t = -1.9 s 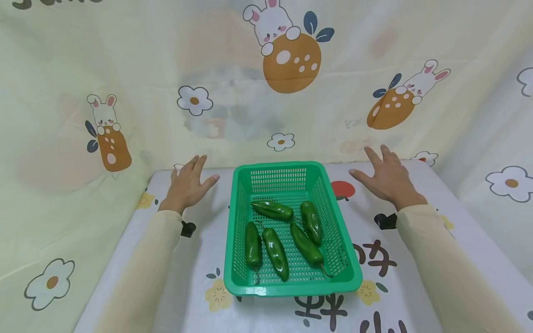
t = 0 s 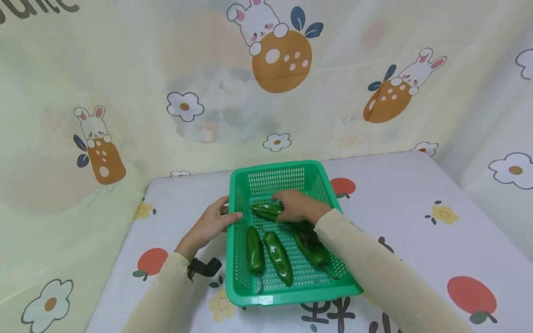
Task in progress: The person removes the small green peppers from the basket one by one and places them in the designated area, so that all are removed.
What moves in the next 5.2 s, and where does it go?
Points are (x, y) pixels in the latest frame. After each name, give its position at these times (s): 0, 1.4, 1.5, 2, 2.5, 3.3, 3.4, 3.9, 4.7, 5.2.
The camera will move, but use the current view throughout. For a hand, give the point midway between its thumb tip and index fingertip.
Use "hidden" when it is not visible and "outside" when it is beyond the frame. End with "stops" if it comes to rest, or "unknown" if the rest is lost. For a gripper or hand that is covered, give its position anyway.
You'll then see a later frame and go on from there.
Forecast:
small green pepper: (272, 212) (278, 190) (281, 186) (296, 173) (311, 169) (330, 163) (335, 163) (345, 168) (357, 178) (359, 184)
right hand: (282, 208) (293, 192) (295, 189) (310, 177) (323, 172) (341, 167) (344, 168) (353, 171) (365, 181) (367, 187)

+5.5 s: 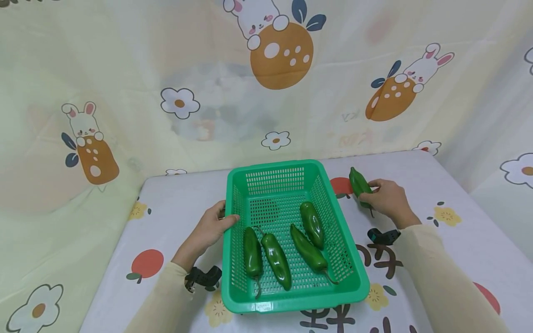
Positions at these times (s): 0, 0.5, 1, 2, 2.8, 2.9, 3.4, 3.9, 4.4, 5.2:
small green pepper: (312, 224) (312, 224) (312, 224) (312, 224) (312, 224) (312, 224) (312, 224) (312, 224) (312, 228) (302, 222)
right hand: (370, 190) (370, 193) (369, 194) (367, 194) (357, 175) (354, 172) (324, 172) (310, 186) (307, 206) (307, 214)

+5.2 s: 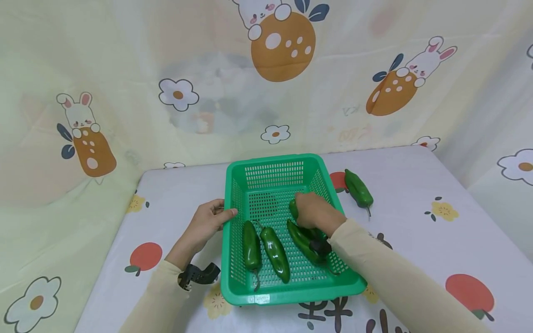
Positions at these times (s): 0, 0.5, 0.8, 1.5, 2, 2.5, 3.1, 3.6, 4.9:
small green pepper: (301, 216) (298, 214) (299, 209) (303, 201) (310, 194) (316, 188) (331, 178) (341, 175) (362, 171)
right hand: (306, 209) (303, 205) (304, 200) (308, 190) (315, 183) (322, 177) (335, 167) (345, 164) (368, 162)

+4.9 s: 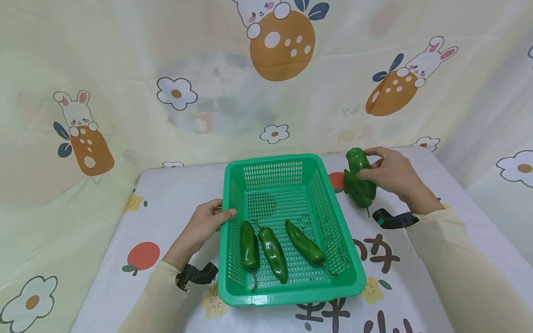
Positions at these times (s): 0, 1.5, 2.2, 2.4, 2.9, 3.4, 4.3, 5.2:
small green pepper: (361, 171) (374, 173) (376, 176) (377, 177) (377, 180) (377, 181) (375, 183) (374, 185)
right hand: (367, 163) (380, 166) (382, 168) (383, 169) (383, 173) (383, 174) (380, 177) (379, 179)

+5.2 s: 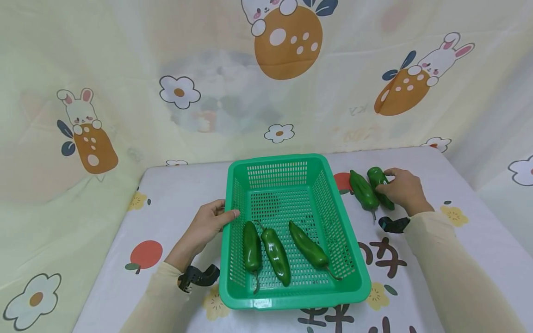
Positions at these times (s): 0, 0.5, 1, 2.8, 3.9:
right hand: (386, 181) (386, 182) (386, 179) (313, 195) (306, 236)

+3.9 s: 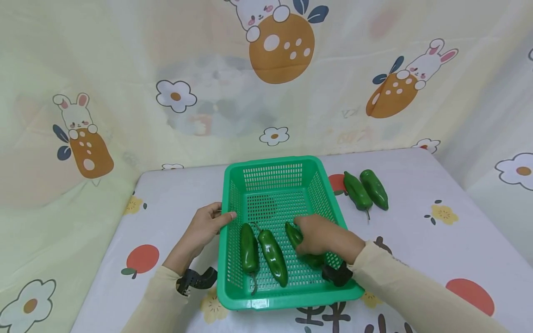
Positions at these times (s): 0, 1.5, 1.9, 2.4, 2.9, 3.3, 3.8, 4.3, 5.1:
small green pepper: (302, 246) (295, 238) (296, 230) (302, 220) (308, 211) (312, 206) (320, 199) (331, 195) (340, 192)
right hand: (302, 236) (299, 234) (301, 228) (308, 217) (314, 208) (318, 201) (326, 195) (335, 190) (342, 188)

